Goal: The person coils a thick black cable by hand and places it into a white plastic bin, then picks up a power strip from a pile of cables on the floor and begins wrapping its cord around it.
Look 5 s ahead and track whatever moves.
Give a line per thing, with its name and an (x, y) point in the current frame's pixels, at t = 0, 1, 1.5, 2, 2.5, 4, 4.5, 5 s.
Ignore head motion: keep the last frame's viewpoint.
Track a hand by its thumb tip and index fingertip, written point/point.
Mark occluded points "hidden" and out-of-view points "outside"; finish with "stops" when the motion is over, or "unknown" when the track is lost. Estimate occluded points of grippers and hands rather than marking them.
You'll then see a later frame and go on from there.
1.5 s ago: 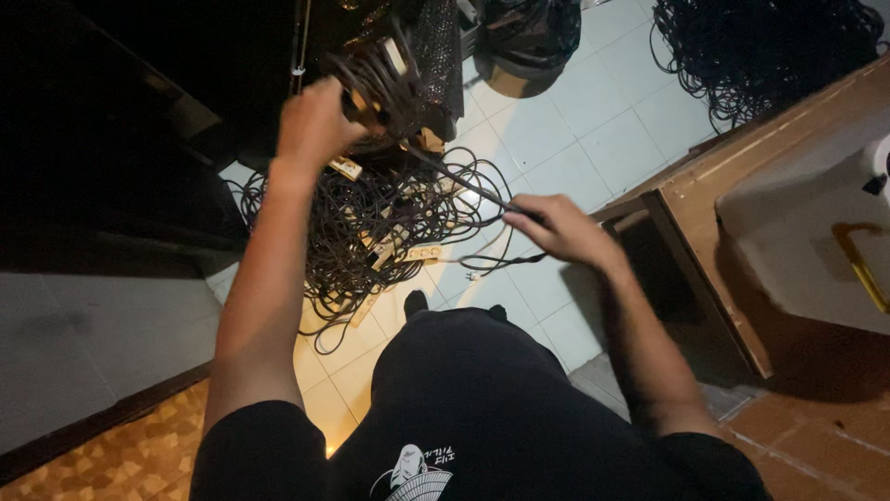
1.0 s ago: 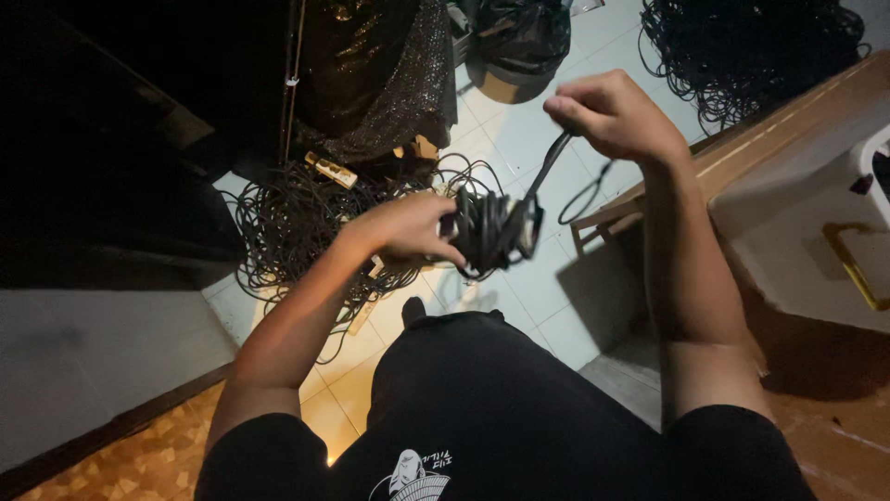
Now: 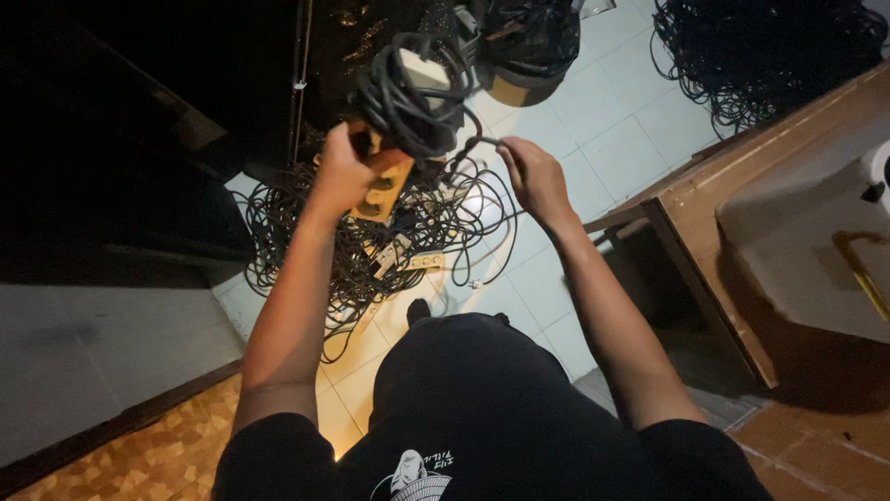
thick black cable coiled on a power strip: (412, 100) (457, 119) (441, 131) (415, 151) (418, 127) (398, 113) (484, 200) (545, 294)
left hand: (410, 153)/(375, 124) (451, 172)/(439, 138) (419, 183)/(411, 155) (404, 201)/(399, 158) (401, 174)/(389, 140) (406, 150)/(377, 123) (475, 225)/(456, 205) (507, 307)/(514, 274)
right hand: (502, 151)/(504, 144) (485, 195)/(486, 213) (441, 201)/(434, 197) (451, 196)/(442, 180) (472, 189)/(473, 178) (461, 233)/(471, 229) (612, 127)/(618, 122) (588, 31)/(591, 48)

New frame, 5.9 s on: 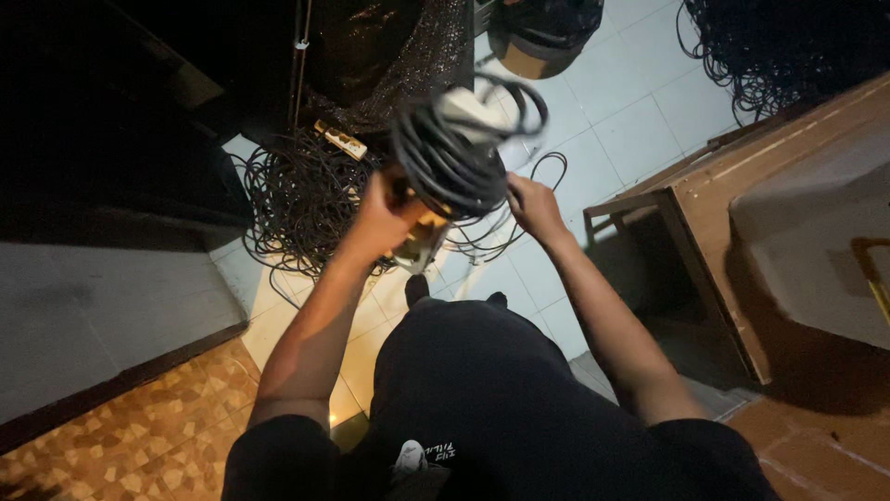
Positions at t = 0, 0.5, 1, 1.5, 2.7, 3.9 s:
thick black cable coiled on a power strip: (452, 153) (483, 126) (450, 96) (398, 43) (440, 97) (510, 213)
left hand: (436, 200)/(425, 173) (452, 185)/(447, 144) (412, 184)/(379, 97) (361, 87)/(349, 59) (431, 139)/(412, 111) (471, 242)/(473, 202)
right hand: (503, 189)/(504, 181) (497, 186)/(493, 179) (496, 188)/(502, 191) (480, 223)/(490, 221) (500, 212)/(502, 201) (503, 132)/(507, 167)

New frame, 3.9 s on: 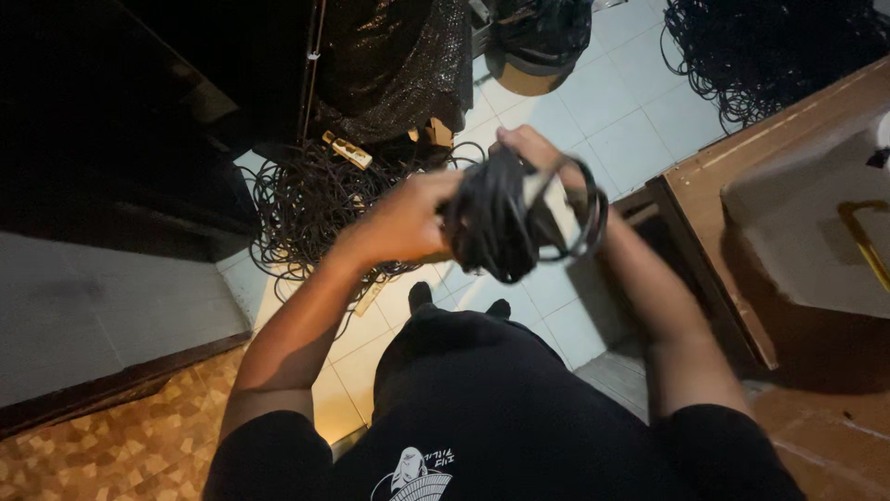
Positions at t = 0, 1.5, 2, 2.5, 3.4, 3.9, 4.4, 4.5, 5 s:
thick black cable coiled on a power strip: (508, 216) (556, 212) (473, 120) (371, 70) (527, 194) (512, 210) (433, 97) (429, 88) (433, 97)
left hand: (470, 240)/(472, 202) (518, 232)/(511, 209) (426, 174)/(418, 109) (364, 101)/(339, 90) (494, 233)/(502, 193) (479, 270)/(480, 212) (453, 173)/(432, 126) (445, 165)/(420, 128) (440, 161)/(421, 125)
right hand: (499, 140)/(503, 174) (507, 110)/(538, 137) (485, 203)/(481, 217) (518, 216)/(514, 203) (513, 57)/(528, 83) (518, 96)/(528, 128) (469, 194)/(475, 190) (469, 205)/(479, 197) (506, 220)/(512, 197)

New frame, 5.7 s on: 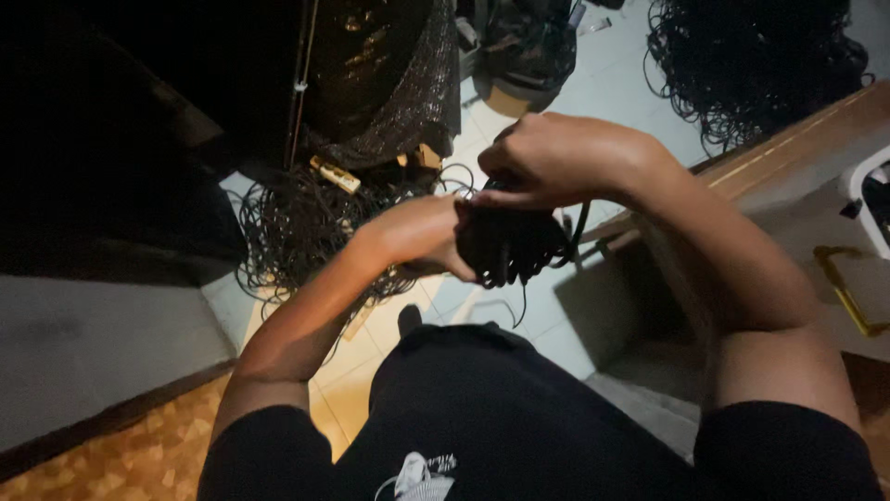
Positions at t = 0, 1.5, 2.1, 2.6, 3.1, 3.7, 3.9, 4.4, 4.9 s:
thick black cable coiled on a power strip: (512, 237) (461, 188) (370, 108) (481, 217) (509, 201) (400, 82) (370, 82) (457, 189) (516, 239)
left hand: (476, 284)/(472, 250) (430, 248)/(435, 193) (390, 166)/(375, 134) (446, 230)/(449, 205) (469, 270)/(481, 202) (409, 147)/(384, 112) (387, 149)/(357, 117) (430, 227)/(424, 196) (470, 271)/(484, 234)
right hand: (475, 205)/(510, 186) (492, 196)/(487, 185) (500, 258)/(501, 248) (478, 195)/(493, 176) (505, 141)/(503, 164) (493, 254)/(501, 261) (514, 300)/(515, 296) (540, 172)/(540, 155) (551, 108)/(555, 109)

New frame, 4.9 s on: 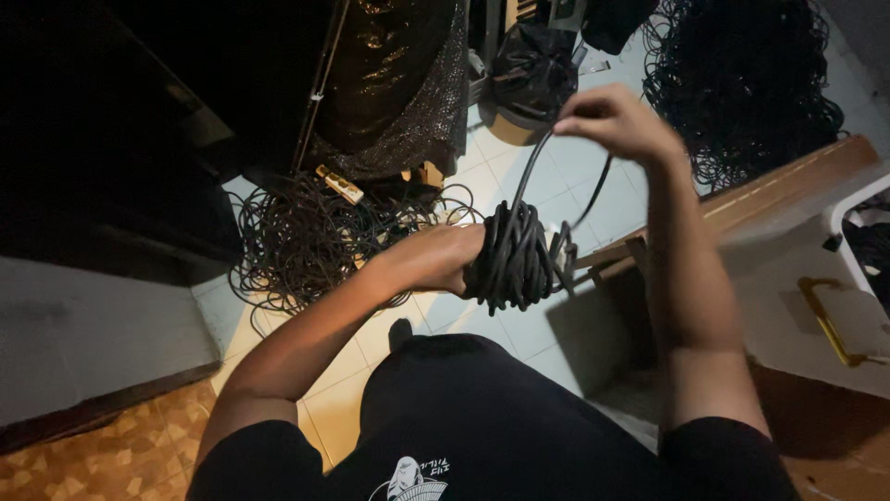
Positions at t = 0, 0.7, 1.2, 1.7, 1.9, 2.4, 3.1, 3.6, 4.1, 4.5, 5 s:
thick black cable coiled on a power strip: (517, 256) (406, 72) (400, 115) (520, 251) (509, 214) (484, 197) (520, 219) (572, 228) (785, 270) outside outside
left hand: (470, 284)/(487, 249) (414, 158)/(401, 101) (411, 165)/(396, 141) (473, 265)/(475, 249) (470, 239)/(475, 218) (481, 233)/(474, 208) (486, 237)/(483, 208) (523, 273)/(555, 185) (828, 282)/(840, 222) outside outside
right hand: (558, 133)/(561, 135) (491, 274)/(500, 279) (525, 266)/(512, 246) (530, 127)/(522, 114) (538, 172)/(539, 150) (521, 220)/(521, 197) (548, 249)/(553, 226) (611, 257)/(607, 232) (823, 344)/(858, 316) outside outside

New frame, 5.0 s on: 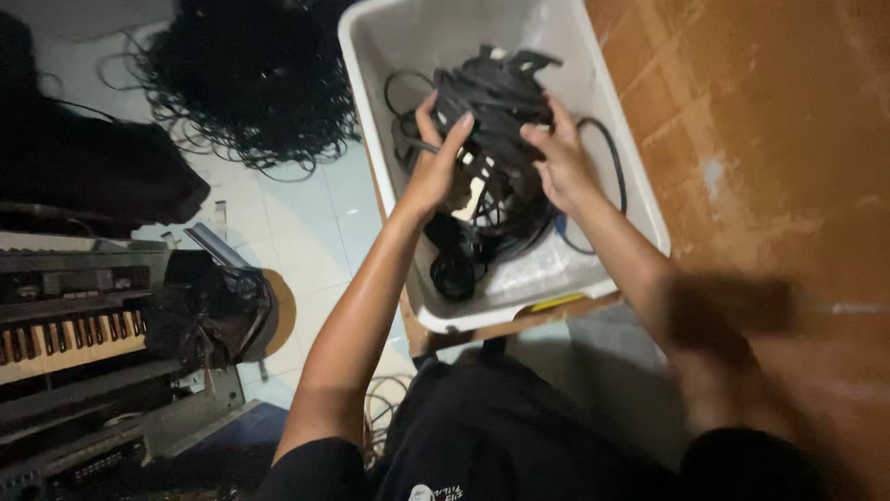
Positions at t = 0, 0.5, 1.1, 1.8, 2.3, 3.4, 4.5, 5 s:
thick black cable coiled on a power strip: (494, 114) (487, 144) (496, 181) (496, 181) hidden hidden hidden hidden
left hand: (463, 124)/(438, 97) (478, 144)/(473, 144) (473, 219)/(455, 211) (302, 497)/(283, 468) outside outside outside outside
right hand: (526, 133)/(540, 93) (500, 155)/(504, 144) (478, 187)/(470, 180) (360, 392)/(346, 388) outside outside outside outside

